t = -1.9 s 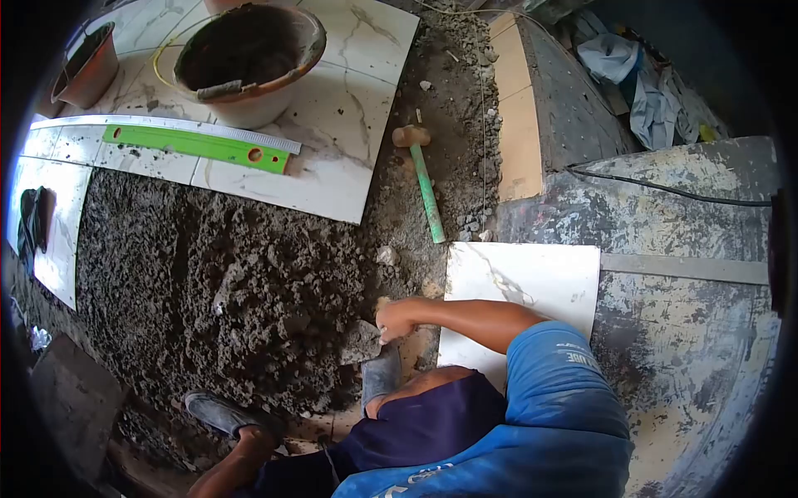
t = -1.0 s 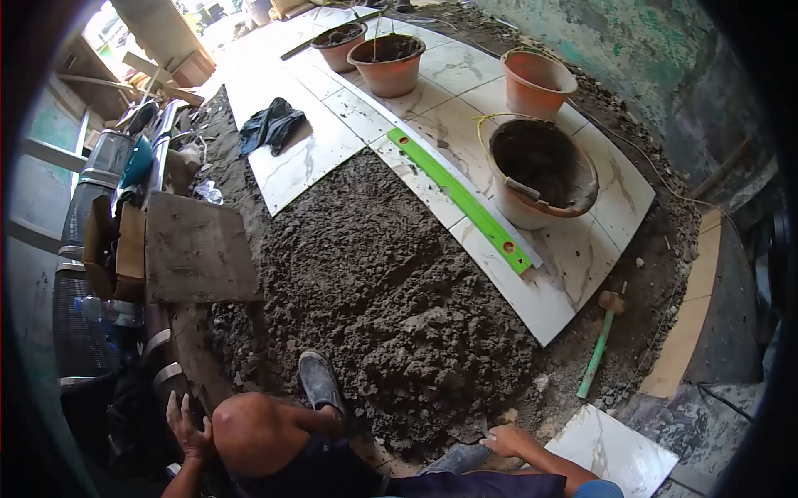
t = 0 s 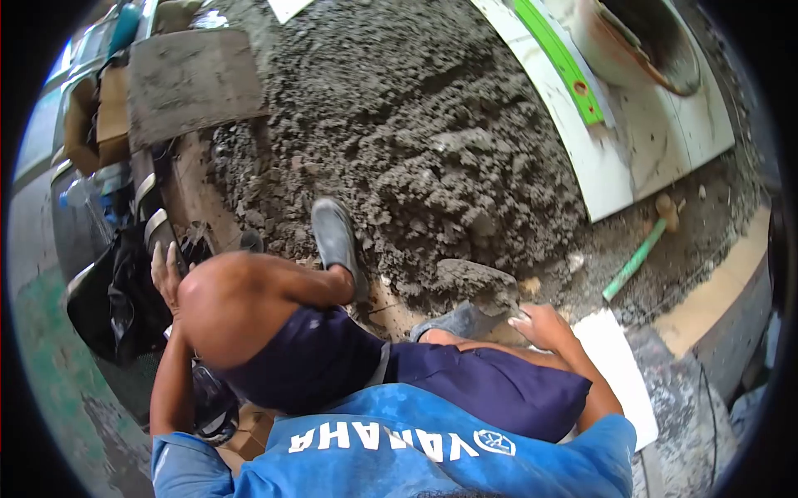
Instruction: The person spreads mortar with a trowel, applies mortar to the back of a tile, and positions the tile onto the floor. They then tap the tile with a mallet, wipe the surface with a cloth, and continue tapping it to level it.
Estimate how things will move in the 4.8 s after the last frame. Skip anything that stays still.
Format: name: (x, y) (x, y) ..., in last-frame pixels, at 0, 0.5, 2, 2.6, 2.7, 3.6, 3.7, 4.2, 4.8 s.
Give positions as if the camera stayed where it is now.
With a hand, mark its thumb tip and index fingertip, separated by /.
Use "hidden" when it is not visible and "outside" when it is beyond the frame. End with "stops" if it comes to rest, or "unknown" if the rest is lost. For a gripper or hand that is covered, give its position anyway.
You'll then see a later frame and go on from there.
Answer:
steel trowel with wooden handle: (480, 286) (389, 137) (328, 67) (306, 20) (310, 29) (344, 95) (334, 79) (342, 36) (441, 2)
left hand: (191, 264)/(171, 244) (285, 129)/(312, 124) unknown
right hand: (512, 321)/(523, 316) (426, 174)/(454, 171) (345, 50)/(360, 38) (319, 13)/(342, 11) (324, 21)/(343, 27) (356, 97)/(386, 101) (348, 89)/(373, 91) (357, 55)/(376, 59) (446, 23)/(465, 31)

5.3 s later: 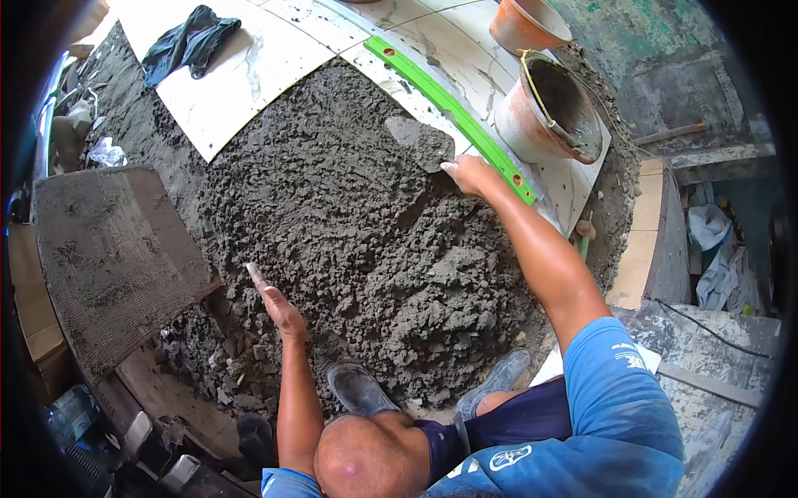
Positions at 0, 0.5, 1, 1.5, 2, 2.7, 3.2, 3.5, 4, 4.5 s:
steel trowel with wooden handle: (423, 144) (433, 162) (402, 204) (517, 282) (521, 285) (519, 288) (517, 277) (527, 299) (542, 334) (542, 334)
square tile with brown ribbed back: (117, 259) (117, 259) (117, 259) (117, 259) (110, 259) (86, 243) (109, 270) (490, 130) (528, 264) (502, 280)
left hand: (267, 291)/(247, 264) (209, 303)/(212, 308) (236, 289)/(235, 289) (196, 303)/(200, 312) (123, 318)/(124, 314) (66, 282)/(78, 297) unknown
right hand: (443, 165)/(456, 168) (448, 215)/(457, 200) (470, 266)/(472, 249) (562, 321)/(568, 312) (539, 330)/(547, 332) (537, 332)/(541, 332) (557, 297)/(559, 286) (567, 268)/(535, 243) (569, 319)/(553, 323) (574, 307)/(562, 315)

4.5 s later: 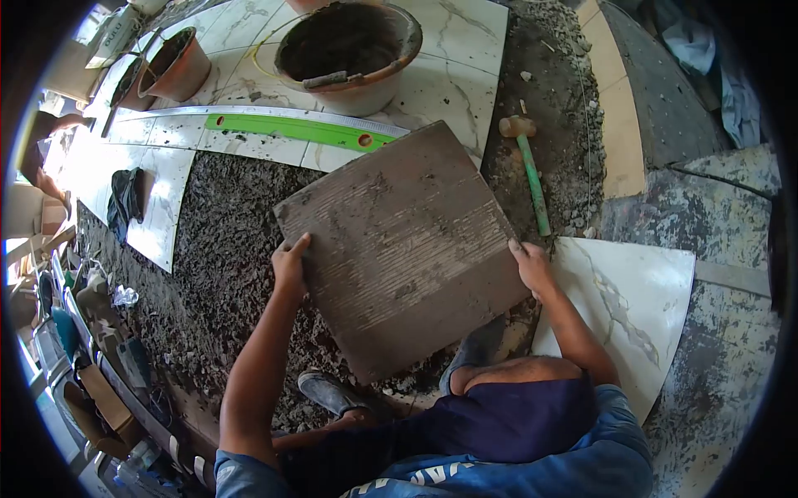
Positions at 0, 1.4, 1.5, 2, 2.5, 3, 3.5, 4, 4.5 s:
steel trowel with wooden handle: (512, 279) (512, 279) (504, 276) (524, 288) (519, 267) (456, 42) outside (428, 44) (428, 44)
square tile with brown ribbed back: (401, 249) (393, 211) stops
mortar bucket with yellow handle: (348, 56) (348, 56) (348, 56) (348, 56) (348, 56) (348, 56) (355, 50) (370, 43) (386, 46)
left hand: (306, 234)/(307, 236) (296, 195)/(302, 201) (295, 197)/(301, 203) (291, 215)/(307, 222) (324, 290)/(313, 290) (260, 131)/(264, 146) (318, 81)/(295, 68) (337, 76)/(314, 56) (359, 79)/(335, 53)
right hand: (512, 239)/(512, 252) (520, 251)/(519, 247) (507, 276)/(510, 267) (555, 331)/(565, 317) (561, 320)/(570, 296) (528, 74)/(552, 62) outside (455, 31)/(463, 30) (446, 29)/(448, 31)

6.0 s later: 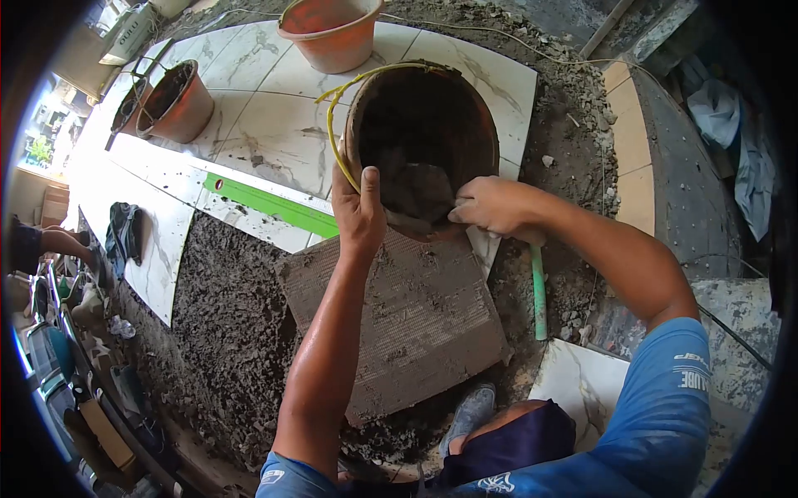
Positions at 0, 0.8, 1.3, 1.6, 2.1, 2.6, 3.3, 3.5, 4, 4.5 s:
steel trowel with wooden handle: (424, 193) (418, 188) (398, 144) (401, 113) (414, 320) (414, 345) (421, 328) (451, 303) (412, 304) (419, 323)
mortar bucket with yellow handle: (421, 147) (412, 145) (388, 135) (367, 136) (368, 144) stops
left hand: (370, 167)/(353, 142) (356, 160)/(341, 142) (315, 144)/(314, 128) (298, 157)/(304, 156) (273, 335)/(278, 341) (313, 351)/(316, 354) (314, 336)/(314, 334) stops
right hand: (456, 221)/(470, 218) (461, 210)/(473, 199) (454, 171)/(471, 183) (466, 151)/(484, 161) (457, 369)/(477, 359) (461, 373)/(476, 359) (458, 353)/(472, 363) (469, 313)/(481, 329) (444, 318)/(458, 309) (444, 346)/(462, 354)

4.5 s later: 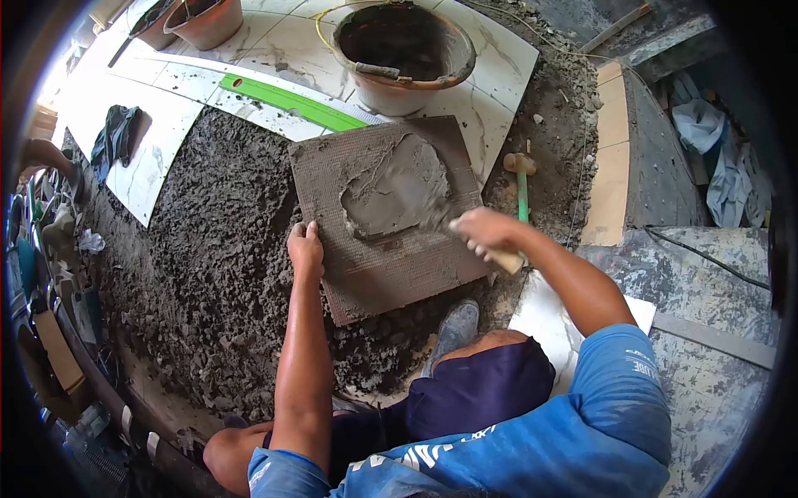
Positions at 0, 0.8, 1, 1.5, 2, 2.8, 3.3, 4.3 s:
steel trowel with wooden handle: (428, 203) (396, 176) (368, 215) (423, 161) (452, 185) (378, 242) (341, 162) (394, 290)
right hand: (450, 226)/(464, 239) (427, 199)/(439, 195) (406, 225)/(418, 219) (438, 186)/(451, 188) (464, 214)/(470, 228) (420, 247)/(432, 237) (376, 167)/(390, 168) (429, 292)/(433, 275)

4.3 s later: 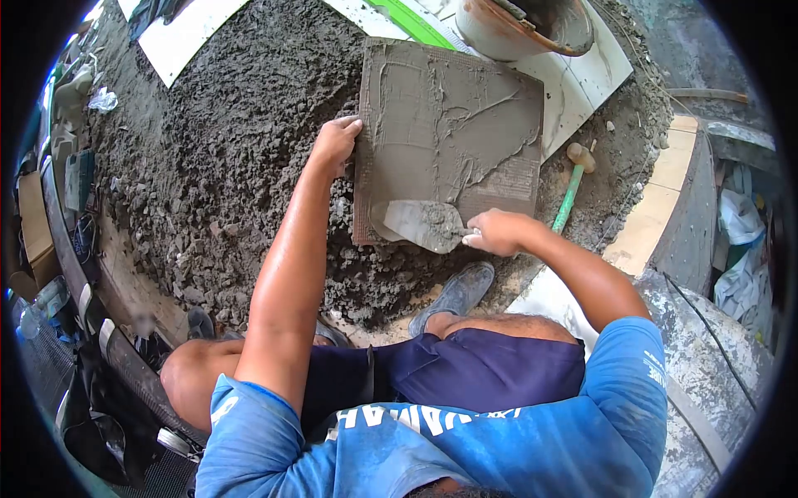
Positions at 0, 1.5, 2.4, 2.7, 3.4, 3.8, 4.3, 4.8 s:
steel trowel with wooden handle: (428, 225) (524, 200) (541, 111) (566, 111) (498, 103) (450, 78) (417, 218) (445, 217)
right hand: (466, 241)/(472, 226) (536, 236)/(538, 243) (551, 135)/(552, 150) (574, 135)/(572, 153) (504, 126)/(509, 142) (472, 103)/(479, 124) (458, 258)/(470, 253) (464, 260)/(476, 258)

